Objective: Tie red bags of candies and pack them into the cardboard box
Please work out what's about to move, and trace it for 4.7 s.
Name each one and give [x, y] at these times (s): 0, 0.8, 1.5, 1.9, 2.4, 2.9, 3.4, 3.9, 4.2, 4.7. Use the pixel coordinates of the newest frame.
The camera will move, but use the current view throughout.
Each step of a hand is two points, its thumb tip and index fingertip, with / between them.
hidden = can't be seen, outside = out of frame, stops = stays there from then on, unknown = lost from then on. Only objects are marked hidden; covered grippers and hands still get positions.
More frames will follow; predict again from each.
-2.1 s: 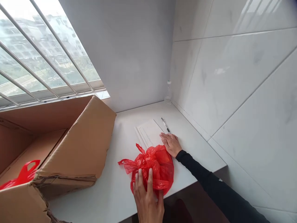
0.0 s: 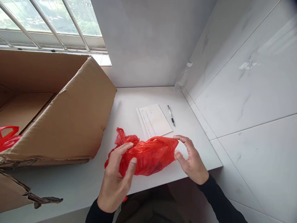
open red plastic bag of candies: [153, 156] [153, 159] [158, 166] [157, 171] [161, 168] [159, 168] [162, 171] [165, 163] [165, 163] [160, 167]
red polka-dot candy packet: hidden hidden [151, 168] [151, 168] [153, 166] [154, 164] [155, 162] [156, 163] [156, 161] [153, 162]
left hand: [134, 160]/[132, 146] [123, 163]/[124, 155] [141, 168]/[133, 164] [145, 169]/[135, 154] [152, 166]/[144, 154] [146, 169]/[137, 155] [141, 171]/[146, 170] [152, 163]/[152, 160] [147, 159]/[148, 161] [147, 170]/[144, 156]
right hand: [177, 151]/[174, 138] [187, 150]/[190, 139] [169, 163]/[165, 153] [163, 175]/[155, 174] [168, 159]/[162, 152] [156, 163]/[149, 158] [162, 160]/[159, 159] [161, 162]/[151, 158] [162, 159]/[157, 148] [164, 159]/[156, 154]

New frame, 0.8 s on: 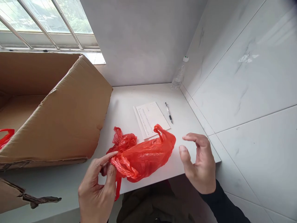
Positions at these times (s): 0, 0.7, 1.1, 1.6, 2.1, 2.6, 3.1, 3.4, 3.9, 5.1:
open red plastic bag of candies: [148, 157] [152, 164] [151, 169] [156, 165] [153, 166] [155, 169] [158, 161] [158, 161] [154, 165] [156, 165]
red polka-dot candy packet: hidden [144, 167] [144, 167] [146, 164] [147, 162] [149, 160] [148, 162] [149, 159] [147, 160] hidden
dark red candy packet: hidden hidden hidden hidden hidden [153, 173] hidden hidden hidden [146, 166]
left hand: [117, 162]/[118, 154] [134, 167]/[127, 163] [137, 167]/[129, 153] [145, 164]/[138, 153] [139, 168]/[131, 154] [134, 170]/[140, 169] [147, 161]/[148, 158] [142, 157]/[143, 159] [141, 168]/[138, 155] [143, 164]/[143, 167]
right hand: [181, 147]/[184, 136] [165, 161]/[161, 151] [159, 172]/[151, 171] [165, 156]/[158, 149] [152, 161]/[146, 156] [157, 158]/[155, 156] [156, 160]/[146, 156] [157, 157]/[153, 146] [159, 157]/[152, 151] [149, 168]/[149, 156]

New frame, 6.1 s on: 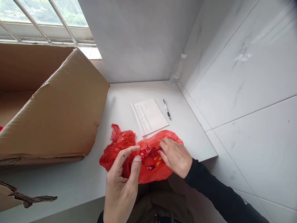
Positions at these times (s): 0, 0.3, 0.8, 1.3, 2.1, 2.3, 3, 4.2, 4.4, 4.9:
open red plastic bag of candies: [154, 159] [154, 161] [154, 162] [154, 160] [153, 160] [147, 161] [150, 160] [152, 162] stops
left hand: [140, 157]/[139, 149] [141, 157]/[138, 149] [137, 156]/[137, 147] [141, 158]/[138, 149] [139, 156]/[136, 144] [95, 154]/[96, 143] [131, 172]/[129, 148] [130, 168]/[128, 157] [137, 166]/[128, 164] [129, 166]/[131, 164]
right hand: [161, 149]/[161, 151] [151, 151]/[149, 150] [163, 161]/[159, 153] [155, 168]/[152, 167] [160, 148]/[157, 143] [153, 148]/[149, 148] [166, 146]/[162, 140] [160, 148]/[156, 148] [163, 147]/[157, 144] [162, 153]/[151, 145]

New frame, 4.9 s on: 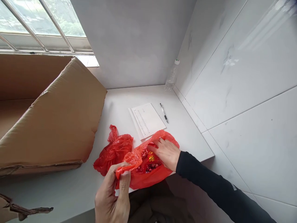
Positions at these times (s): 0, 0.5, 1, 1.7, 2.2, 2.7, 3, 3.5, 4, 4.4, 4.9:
open red plastic bag of candies: [151, 163] [150, 165] [154, 164] [153, 166] [153, 166] [153, 164] [153, 163] [157, 168] [150, 164] [146, 174] [135, 170]
left hand: [128, 170]/[130, 168] [130, 171]/[132, 173] [131, 168]/[133, 170] [127, 169]/[132, 167] [126, 168]/[133, 166] [129, 169]/[135, 165] [133, 169]/[135, 165] [133, 176]/[140, 165] [129, 145]/[131, 133] [150, 147]/[148, 144] [131, 135]/[136, 140]
right hand: [160, 156]/[149, 149] [161, 158]/[159, 153] [155, 147]/[167, 158] [165, 156]/[165, 158] [165, 150]/[168, 154] [165, 159]/[165, 153] [175, 163]/[174, 168] [189, 166]/[186, 164] [167, 150]/[162, 148] [135, 150]/[123, 142] [139, 138]/[131, 135]

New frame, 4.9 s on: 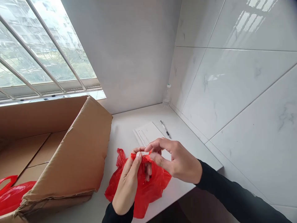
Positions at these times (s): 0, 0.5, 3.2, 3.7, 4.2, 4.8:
open red plastic bag of candies: [152, 185] [151, 191] [156, 181] [157, 182] [160, 179] [160, 181]
left hand: [144, 154]/[149, 159] [143, 170]/[147, 164] unknown
right hand: [152, 156]/[145, 154] [146, 157]/[138, 160] [162, 150]/[158, 155] [161, 176]/[163, 155] [171, 171]/[167, 155] [171, 168]/[166, 167]

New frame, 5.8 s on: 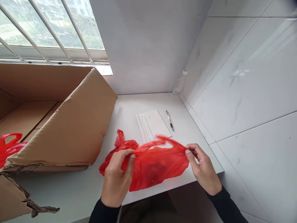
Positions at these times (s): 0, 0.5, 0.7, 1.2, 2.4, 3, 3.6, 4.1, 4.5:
open red plastic bag of candies: [155, 166] [158, 167] [154, 170] [160, 173] [164, 175] stops
left hand: [135, 157]/[136, 154] [141, 162]/[143, 154] [133, 169]/[135, 156] [141, 180]/[142, 181] [139, 173]/[137, 163] [140, 173]/[138, 169] [141, 172]/[140, 170] [140, 176]/[139, 170] [138, 176]/[140, 170]
right hand: [186, 151]/[183, 152] [164, 164]/[155, 157] [166, 165]/[162, 170] [169, 169]/[164, 155] [163, 173]/[154, 167] [172, 174]/[165, 171] [175, 167]/[169, 159] [161, 182]/[156, 180] [170, 176]/[167, 178]

